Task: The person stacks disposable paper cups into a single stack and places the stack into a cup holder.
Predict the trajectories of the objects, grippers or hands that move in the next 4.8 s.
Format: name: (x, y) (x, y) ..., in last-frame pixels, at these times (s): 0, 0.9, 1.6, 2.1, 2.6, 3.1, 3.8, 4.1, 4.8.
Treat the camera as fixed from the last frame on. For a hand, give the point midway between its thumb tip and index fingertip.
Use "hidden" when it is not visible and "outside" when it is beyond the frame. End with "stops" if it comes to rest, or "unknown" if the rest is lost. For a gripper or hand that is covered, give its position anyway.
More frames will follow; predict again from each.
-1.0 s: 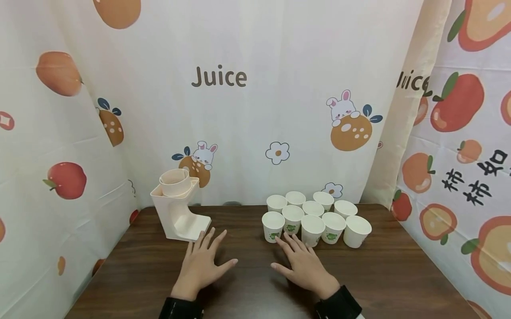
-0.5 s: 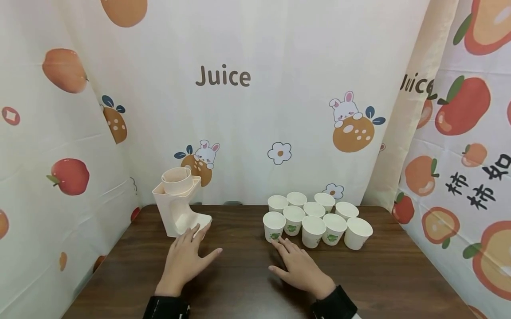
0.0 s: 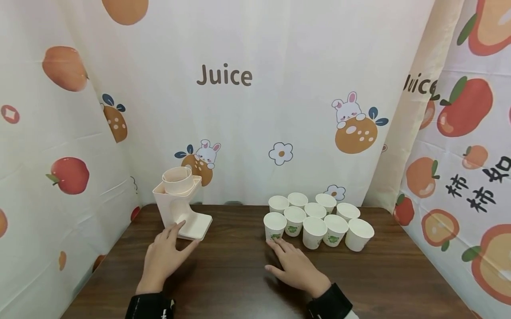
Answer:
cream plastic cup holder: (180, 205) (180, 205) (180, 205) (180, 204) (180, 204) (180, 205) (183, 211) (184, 213) (189, 217)
left hand: (189, 233) (161, 214) (161, 209) (162, 207) (161, 209) (162, 210) (165, 216) (166, 218) (170, 226)
right hand: (266, 255) (255, 257) (249, 258) (247, 259) (251, 259) (256, 258) (265, 257) (271, 256) unknown

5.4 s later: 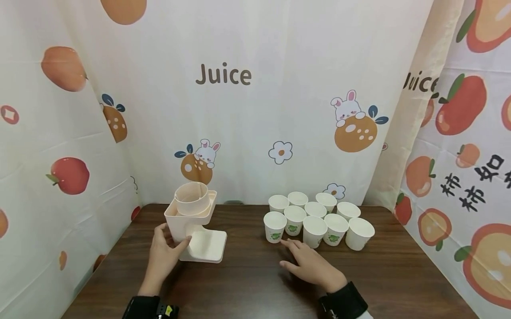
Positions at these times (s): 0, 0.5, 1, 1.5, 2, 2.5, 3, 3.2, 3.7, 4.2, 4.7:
left hand: (177, 232) (180, 234) (183, 234) (181, 236) (205, 241) (230, 249) (246, 254) (249, 254) (256, 257) (261, 257) (262, 260)

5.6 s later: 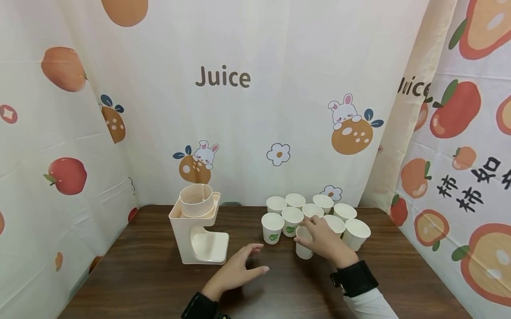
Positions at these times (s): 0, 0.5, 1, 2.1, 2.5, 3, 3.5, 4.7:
white paper cup with green logo: (304, 242) (295, 250) (286, 256) (273, 265) stops
left hand: (265, 259) (272, 260) (273, 260) (278, 261) (279, 262) (279, 263) (276, 265) (274, 265)
right hand: (298, 234) (288, 243) (278, 251) (263, 261) (262, 263) (263, 261) (269, 255) (269, 233)

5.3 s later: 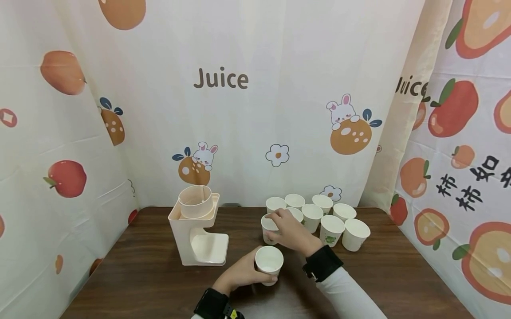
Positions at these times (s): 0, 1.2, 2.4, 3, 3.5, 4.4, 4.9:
white paper cup with green logo: (270, 229) (270, 230) (269, 233) (271, 229) (275, 227) (273, 239) (271, 251)
right hand: (266, 227) (261, 225) (261, 230) (263, 226) (266, 224) (262, 238) (260, 251)

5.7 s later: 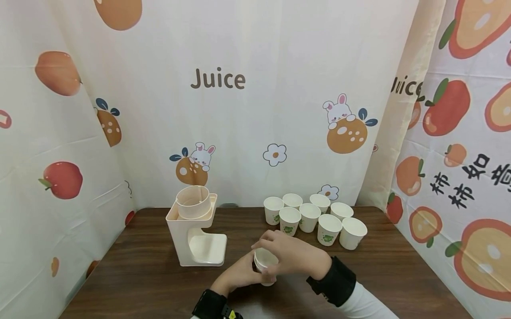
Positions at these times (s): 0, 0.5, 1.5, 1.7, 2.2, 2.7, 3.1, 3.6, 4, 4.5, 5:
right hand: (258, 263) (258, 266) (264, 263) (270, 259) (284, 246) (304, 228) (315, 223) (322, 221) stops

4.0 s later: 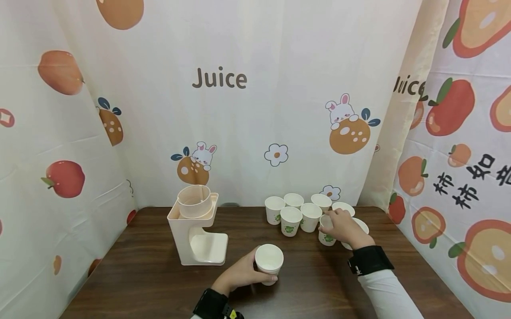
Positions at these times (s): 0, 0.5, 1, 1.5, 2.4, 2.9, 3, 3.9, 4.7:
white paper cup with green logo: (327, 231) (327, 231) (327, 232) (325, 225) (315, 228) (305, 225) (302, 226) (279, 236) (275, 246)
right hand: (323, 222) (324, 223) (323, 223) (319, 221) (307, 224) (297, 222) (294, 224) (267, 239) (263, 249)

